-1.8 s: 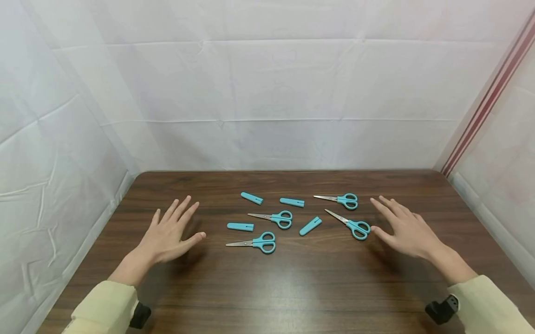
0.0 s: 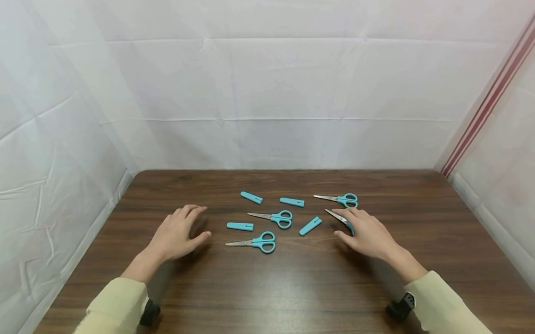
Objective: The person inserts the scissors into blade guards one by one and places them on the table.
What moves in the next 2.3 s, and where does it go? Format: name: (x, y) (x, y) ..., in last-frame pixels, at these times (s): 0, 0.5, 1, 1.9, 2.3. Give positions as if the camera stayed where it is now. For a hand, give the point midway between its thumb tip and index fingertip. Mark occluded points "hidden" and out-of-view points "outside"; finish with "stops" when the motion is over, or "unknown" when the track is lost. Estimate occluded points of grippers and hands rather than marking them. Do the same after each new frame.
left hand: (207, 217) (209, 217) (216, 218) (226, 219) (228, 221)
right hand: (326, 219) (316, 220) (306, 222) (290, 225) (282, 227)

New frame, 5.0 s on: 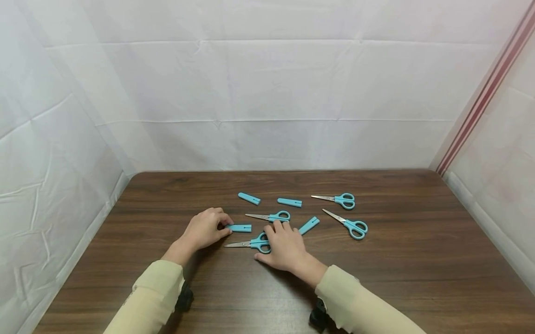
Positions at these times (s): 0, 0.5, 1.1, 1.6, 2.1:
right hand: (256, 240) (256, 239) (256, 238) (257, 238) (260, 230)

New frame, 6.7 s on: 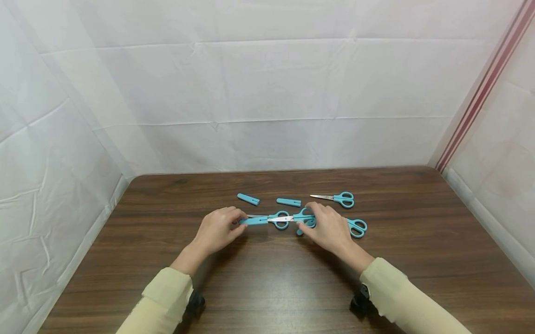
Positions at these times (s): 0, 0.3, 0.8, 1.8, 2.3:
blue blade guard: (254, 221) (255, 220) (257, 219) (262, 220) (265, 220)
left hand: (243, 220) (244, 220) (246, 219) (250, 219) (254, 219)

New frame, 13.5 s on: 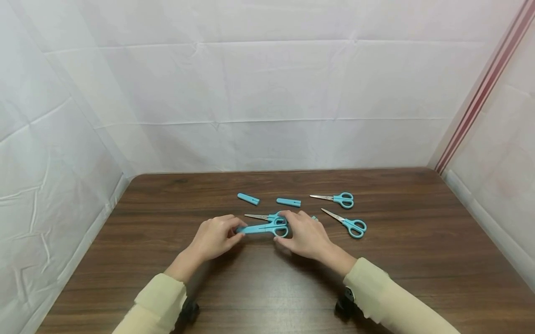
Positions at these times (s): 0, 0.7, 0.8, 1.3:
blue-handled scissors: (268, 227) (263, 229) (261, 229) (255, 231)
blue blade guard: (251, 229) (245, 230) (244, 230) (237, 231)
left hand: (242, 229) (236, 229) (234, 229) (228, 230)
right hand: (271, 223) (266, 225) (265, 225) (259, 227)

